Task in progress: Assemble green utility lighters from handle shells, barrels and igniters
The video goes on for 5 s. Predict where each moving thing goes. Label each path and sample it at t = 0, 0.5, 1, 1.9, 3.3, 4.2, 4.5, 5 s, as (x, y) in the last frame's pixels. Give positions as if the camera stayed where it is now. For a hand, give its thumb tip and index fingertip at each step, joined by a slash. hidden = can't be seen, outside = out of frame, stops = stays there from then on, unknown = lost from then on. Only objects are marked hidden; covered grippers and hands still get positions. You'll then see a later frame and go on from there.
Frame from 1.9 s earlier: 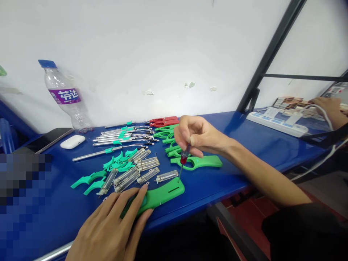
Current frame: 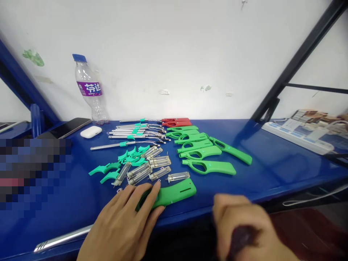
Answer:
small screwdriver with red collar: hidden (218, 169) (212, 167) (194, 159) (194, 158) (191, 165) (190, 167) (189, 169)
assembled green utility lighter: (162, 197) (163, 198) (162, 198) (151, 198) (153, 199) stops
left hand: (156, 206)/(161, 182) (132, 212)/(172, 192) (134, 211)/(172, 193) (151, 204)/(161, 189) (132, 214)/(172, 190) (134, 214)/(172, 190) (135, 214)/(172, 191) (143, 212)/(172, 190)

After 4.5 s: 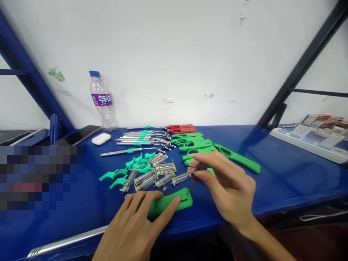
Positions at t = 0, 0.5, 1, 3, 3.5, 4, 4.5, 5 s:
small screwdriver with red collar: (196, 176) (200, 176) (199, 168) hidden hidden (265, 156) stops
assembled green utility lighter: (159, 207) (156, 209) (158, 207) (154, 210) (146, 211) (138, 213) (148, 222) (146, 210)
left hand: (142, 221)/(178, 199) (150, 220)/(178, 199) (143, 223)/(179, 198) (156, 214)/(173, 199) unknown

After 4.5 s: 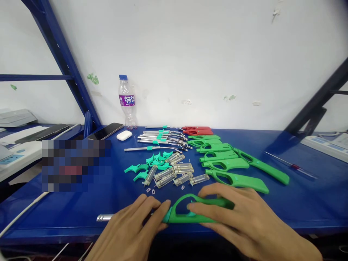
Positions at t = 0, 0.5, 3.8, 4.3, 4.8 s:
assembled green utility lighter: (175, 212) (172, 201) (341, 164) stops
green handle shell base half: (262, 167) (262, 167) (262, 167) (265, 166) (218, 201)
green handle shell cover half: (263, 165) (263, 165) (263, 165) (266, 164) (223, 200)
left hand: (151, 217)/(169, 200) (145, 206)/(168, 193) unknown
right hand: (208, 216)/(188, 206) (198, 210)/(181, 196) (292, 169)/(286, 162) (264, 166)/(264, 154) (229, 213)/(214, 184)

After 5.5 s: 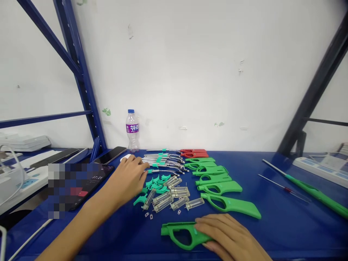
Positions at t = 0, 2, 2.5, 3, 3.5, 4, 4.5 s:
green handle shell base half: (190, 235) (191, 236) (191, 236) (192, 241) (193, 239) (193, 241) (194, 242)
green handle shell cover half: (191, 232) (252, 173) (261, 188) (258, 188) stops
metal barrel with wired igniter: (150, 171) (122, 220) (138, 235) (152, 248) (152, 248) (155, 244) (155, 244)
left hand: (147, 171)/(147, 170) (128, 225)/(132, 211) unknown
right hand: (206, 246)/(196, 227) (258, 181)/(252, 174) (272, 179)/(271, 182) (210, 259)/(200, 231) (209, 241)/(206, 239) (206, 234)/(203, 238) (205, 236)/(203, 238)

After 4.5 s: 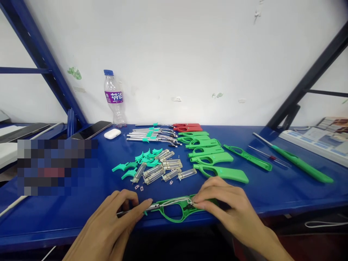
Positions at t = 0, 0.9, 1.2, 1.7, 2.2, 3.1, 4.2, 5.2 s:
metal barrel with wired igniter: (146, 210) (165, 203) (171, 200) (171, 200) (140, 210) (140, 209) (120, 213) (128, 201)
teal plastic trigger: (129, 173) (129, 173) (129, 173) (129, 173) (129, 173) (125, 173) (181, 207) (181, 206)
left hand: (128, 216)/(152, 198) (161, 206)/(169, 197) (156, 203)/(168, 205) (159, 198)/(170, 196) (136, 176)/(137, 179) (119, 171)/(123, 169) (166, 205)/(181, 197) (152, 207)/(176, 200)
right hand: (195, 203)/(193, 205) (193, 210)/(192, 211) (192, 209)/(192, 210) (191, 211)/(191, 209) (191, 209)/(194, 210) (192, 206)/(191, 208) (195, 206)/(192, 209) (194, 208)/(194, 210)

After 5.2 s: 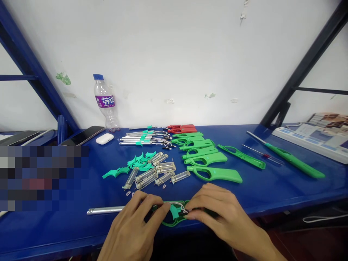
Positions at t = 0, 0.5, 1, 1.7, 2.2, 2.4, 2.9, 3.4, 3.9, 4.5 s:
teal plastic trigger: (175, 211) (175, 208) (175, 207) (176, 204) (176, 205) stops
left hand: (144, 214)/(169, 205) (145, 207)/(170, 200) (147, 208)/(171, 199) (151, 203)/(171, 199) (155, 203)/(172, 201) (168, 207)/(174, 203) (167, 213)/(172, 205) stops
right hand: (186, 213)/(186, 215) (186, 211)/(185, 212) (189, 208)/(185, 210) (192, 203)/(187, 206) (190, 206)/(188, 209) (189, 210)/(189, 212) (185, 211)/(187, 212) (185, 213)/(188, 214) (184, 216)/(187, 214) (187, 214)/(187, 217)

